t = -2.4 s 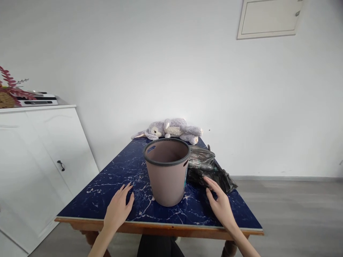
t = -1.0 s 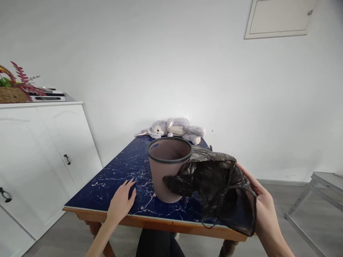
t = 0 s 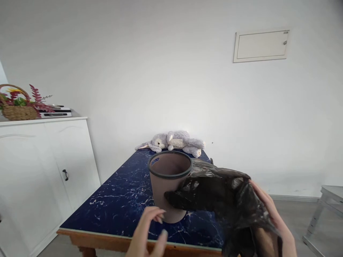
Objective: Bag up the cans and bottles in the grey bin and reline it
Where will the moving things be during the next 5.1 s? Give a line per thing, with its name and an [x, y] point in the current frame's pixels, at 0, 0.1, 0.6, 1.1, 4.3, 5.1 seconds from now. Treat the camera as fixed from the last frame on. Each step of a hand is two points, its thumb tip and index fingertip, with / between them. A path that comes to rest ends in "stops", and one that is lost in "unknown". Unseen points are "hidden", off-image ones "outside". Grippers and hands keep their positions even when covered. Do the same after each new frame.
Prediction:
black bin liner: [228, 203] [218, 204] [211, 214] [202, 214] [172, 188] [176, 183]
left hand: [162, 227]/[164, 208] [194, 255]/[193, 222] [204, 220]/[204, 238] [178, 198]/[183, 197] [134, 166]/[131, 158] [166, 166]/[168, 165]
right hand: [246, 209]/[250, 183] [238, 210]/[241, 184] [250, 202]/[237, 183] [250, 224]/[239, 184] [166, 169]/[166, 171] [173, 166]/[168, 161]

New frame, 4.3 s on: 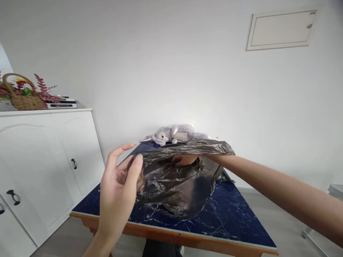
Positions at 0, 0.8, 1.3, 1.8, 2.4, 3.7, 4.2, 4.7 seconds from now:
black bin liner: [180, 178] [182, 174] [180, 173] [183, 171] [183, 170] [181, 165] [177, 169] [179, 172]
left hand: [143, 155]/[138, 147] [173, 158]/[174, 156] [167, 154]/[168, 149] [167, 151]/[170, 145] [167, 149]/[171, 142] [163, 141]/[167, 138] [157, 141]/[166, 147] unknown
right hand: [173, 160]/[172, 162] [180, 157]/[174, 152] [184, 151]/[176, 151] [184, 146]/[176, 145] [188, 142]/[180, 141] [187, 139]/[184, 135] [197, 136]/[188, 144] [201, 144]/[186, 148]

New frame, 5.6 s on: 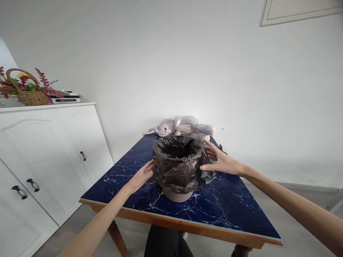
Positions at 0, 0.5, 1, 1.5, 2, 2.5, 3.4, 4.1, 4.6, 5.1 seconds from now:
grey plastic bin: [177, 176] [177, 177] [209, 183] [233, 181] stops
black bin liner: [179, 164] [179, 166] [213, 172] [240, 169] [244, 169] stops
black translucent plastic bag: [213, 167] [213, 167] [213, 167] [213, 167] [213, 167] [213, 167] [198, 155] [180, 164] [172, 164] [164, 168]
left hand: [153, 170]/[156, 159] [148, 175]/[148, 175] [149, 176]/[149, 176] [148, 176]/[148, 176] [148, 176]/[148, 176] [148, 177]/[148, 176] [148, 177]/[148, 177] [148, 177]/[148, 177] [149, 178]/[150, 177] [156, 178]/[157, 176]
right hand: [201, 167]/[202, 140] [190, 168]/[187, 161] [229, 175]/[223, 170] [253, 174]/[248, 166] [226, 212]/[213, 200] [187, 178]/[185, 168] [191, 169]/[192, 157] [171, 181]/[166, 167] [179, 179]/[182, 166] [180, 183]/[177, 180]

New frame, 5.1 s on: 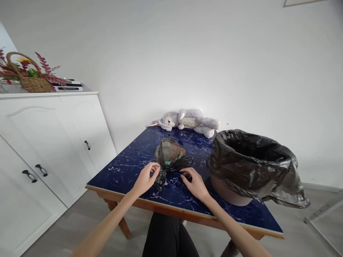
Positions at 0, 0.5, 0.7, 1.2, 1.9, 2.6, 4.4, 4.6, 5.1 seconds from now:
black translucent plastic bag: [170, 158] [173, 155] [175, 155] [180, 159] [180, 160] [179, 172] [178, 175] [175, 176] [175, 178]
orange soda can: hidden hidden hidden hidden hidden hidden [141, 165] [129, 163] [124, 161]
left hand: [159, 169]/[160, 167] [169, 164]/[173, 164] [170, 162]/[169, 163] [165, 152]/[165, 155] [164, 145]/[164, 148] [166, 184]/[165, 190] [135, 176]/[138, 173] [126, 172]/[130, 169] [131, 169]/[123, 164]
right hand: [183, 175]/[180, 172] [175, 172]/[175, 172] [180, 170]/[181, 174] [193, 178]/[193, 181] [190, 185]/[188, 188] [182, 203]/[183, 199] [198, 179]/[195, 169] [197, 179]/[194, 172] [197, 180]/[195, 174]

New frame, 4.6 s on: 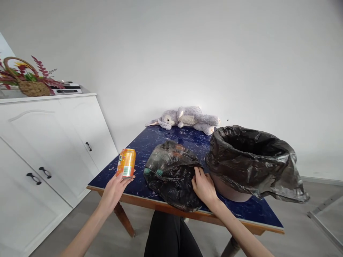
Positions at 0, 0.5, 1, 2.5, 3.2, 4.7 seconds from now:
left hand: [124, 172]/[129, 169] [131, 169]/[123, 164] [138, 171]/[135, 167] [123, 165]/[110, 171] [132, 166]/[124, 165] [113, 127]/[108, 129]
right hand: [196, 177]/[194, 169] [196, 177]/[194, 171] [191, 178]/[186, 172] [191, 169]/[191, 166] [191, 169]/[189, 166] [189, 173]/[187, 160]

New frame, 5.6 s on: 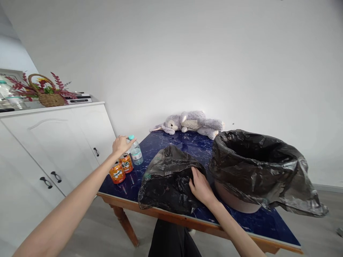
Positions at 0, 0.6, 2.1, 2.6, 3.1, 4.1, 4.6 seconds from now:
black translucent plastic bag: [171, 181] [171, 180] [174, 179] [172, 179] [173, 180] [170, 179] [169, 216]
clear bottle with teal cap: hidden hidden [149, 170] [129, 162] [129, 164] [128, 162] [128, 162]
left hand: [136, 139]/[130, 141] [136, 137]/[124, 132] [140, 151]/[128, 163] [125, 146]/[115, 154] [130, 149]/[120, 150] [143, 180]/[143, 178] [124, 236]/[129, 213]
right hand: [192, 180]/[189, 167] [192, 179]/[190, 167] [191, 180]/[189, 165] [193, 178]/[192, 167] [193, 179]/[192, 169] [196, 176]/[192, 160] [204, 203]/[189, 188]

